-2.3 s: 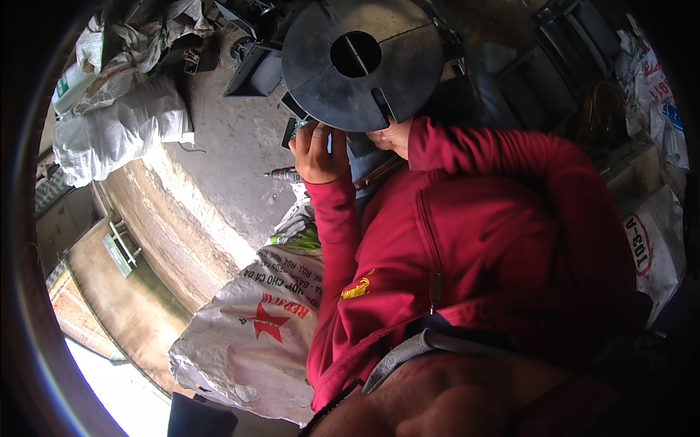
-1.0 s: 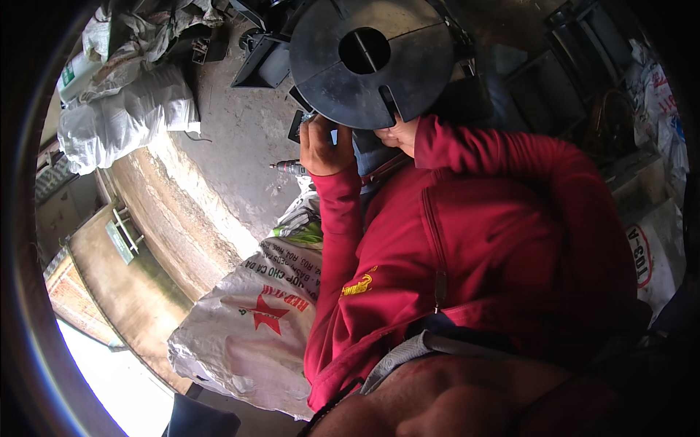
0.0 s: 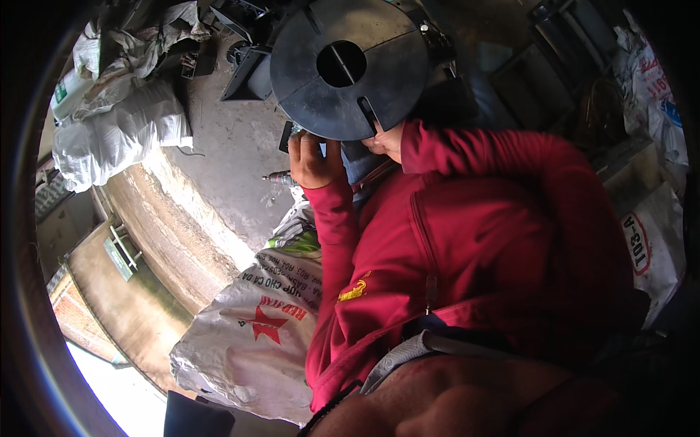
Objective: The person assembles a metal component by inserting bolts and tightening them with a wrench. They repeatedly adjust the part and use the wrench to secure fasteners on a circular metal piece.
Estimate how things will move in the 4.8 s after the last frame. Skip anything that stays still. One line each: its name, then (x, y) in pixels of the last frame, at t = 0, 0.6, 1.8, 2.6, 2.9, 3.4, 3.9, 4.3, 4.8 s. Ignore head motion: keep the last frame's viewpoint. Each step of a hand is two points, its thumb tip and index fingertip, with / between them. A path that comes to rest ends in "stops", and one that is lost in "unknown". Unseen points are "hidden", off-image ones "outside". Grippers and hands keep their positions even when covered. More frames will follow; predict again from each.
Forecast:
black metal assembly with slotted round disc: (350, 94) (357, 89) (366, 77) (374, 56) (366, 53) (367, 53) (367, 56) (369, 59) (375, 68)
left hand: (332, 129)/(319, 124) (333, 131)/(320, 123) (338, 128)/(330, 124) (345, 116)/(332, 114) (340, 117)/(330, 109) (345, 114)/(332, 112) (344, 118)/(335, 112) (340, 120)/(329, 114) (380, 172)/(380, 166)
right hand: (344, 116)/(363, 129) (351, 120)/(361, 126) (351, 120)/(367, 123) (356, 103)/(368, 111) (353, 101)/(363, 110) (356, 103)/(366, 109) (354, 105)/(373, 112) (353, 109)/(362, 115) (346, 102)/(379, 117)

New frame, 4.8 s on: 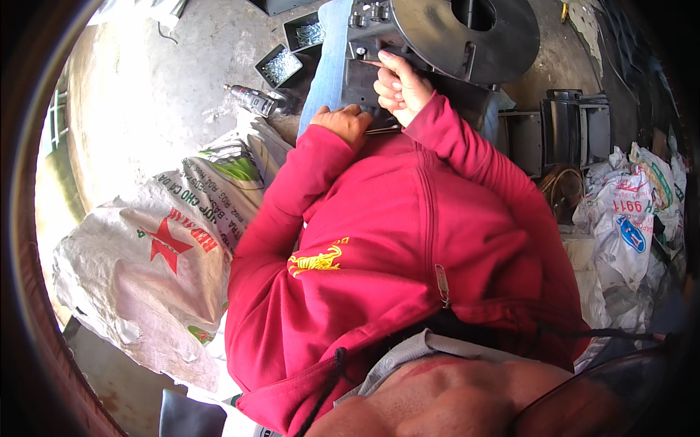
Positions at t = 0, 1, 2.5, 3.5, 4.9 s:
silver combination wrench: (372, 131) (334, 103) (347, 83) (337, 96) (389, 93)
left hand: (358, 132)/(360, 127) (313, 146)/(335, 95) (346, 83)/(353, 93) (344, 80)/(348, 93) (375, 68)/(389, 84)

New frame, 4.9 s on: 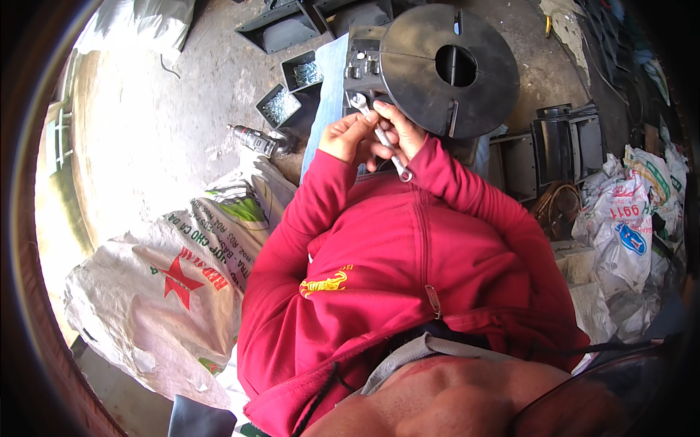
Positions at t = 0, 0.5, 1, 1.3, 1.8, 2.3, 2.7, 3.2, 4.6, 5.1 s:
black metal assembly with slotted round disc: (422, 81) (419, 80) (418, 82) (417, 80) (409, 84) (410, 83) (405, 77) (402, 71) (400, 71) (408, 73)
silver combination wrench: (382, 137) (325, 135) (374, 143) (368, 141) (315, 111) (386, 155) (426, 179) (437, 170) (399, 161) (400, 153)
small silver bolt: hidden hidden hidden hidden hidden (423, 161) (448, 157) hidden hidden hidden
left hand: (368, 113)/(382, 127) (345, 109)/(346, 122) (363, 116)/(374, 129) (359, 112)/(371, 123) (324, 104)/(324, 116) (391, 164)/(393, 154) (427, 180)/(451, 166) (432, 171)/(453, 159) (402, 175)/(402, 168) (403, 164)/(409, 157)
right hand: (382, 102)/(381, 125) (378, 106)/(392, 124) (379, 101)/(385, 124) (388, 100)/(378, 124) (382, 96)/(373, 116) (436, 121)/(397, 125) (464, 125)/(421, 121) (462, 126)/(419, 122) (462, 121)/(446, 120) (478, 125)/(459, 123)

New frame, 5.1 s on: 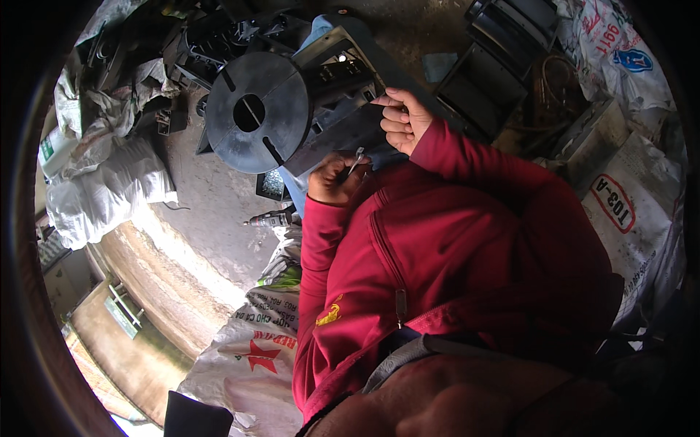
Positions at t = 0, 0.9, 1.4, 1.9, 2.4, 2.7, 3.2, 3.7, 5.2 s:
silver combination wrench: (354, 164) (370, 122) (376, 111) (377, 109) (352, 154) (354, 119) (356, 106) (344, 105) (385, 93)
left hand: (364, 170)/(363, 161) (359, 125)/(365, 106) (360, 109)/(370, 95) (361, 107)/(370, 88) (354, 167)/(356, 155) (338, 155)/(338, 125) (337, 141)/(343, 115) (331, 141)/(332, 115) (368, 103)/(369, 82)
right hand: (388, 91)/(376, 102) (385, 90)/(389, 103) (382, 93)/(380, 107) (372, 97)/(375, 106) (375, 98)/(374, 107) (376, 95)/(379, 103) (374, 94)/(372, 103) (377, 93)/(374, 102) (380, 95)/(377, 98)

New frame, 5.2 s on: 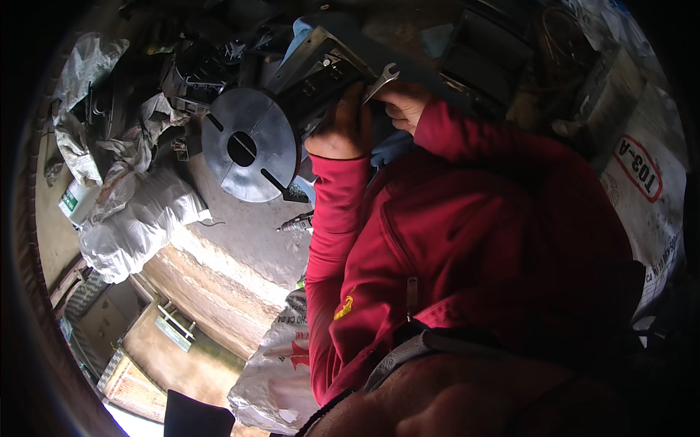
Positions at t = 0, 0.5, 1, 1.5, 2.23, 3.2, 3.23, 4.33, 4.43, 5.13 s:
silver combination wrench: (373, 90) (376, 97) (344, 116) (366, 116) (377, 97) (354, 106) (353, 108) (370, 87) stops
left hand: (359, 103)/(353, 84) (361, 102)/(357, 88) (340, 149)/(328, 120) (357, 121)/(348, 94) (363, 102)/(357, 89) (341, 140)/(341, 115) (340, 140)/(338, 114) (367, 97)/(354, 91) stops
right hand: (371, 91)/(370, 95) (368, 90)/(372, 96) (368, 91)/(371, 99) (371, 90)/(371, 97) (370, 90)/(367, 93) (366, 91)/(368, 99) (366, 91)/(368, 99) (373, 84)/(378, 94) (375, 83)/(378, 92) (377, 79)/(386, 90)

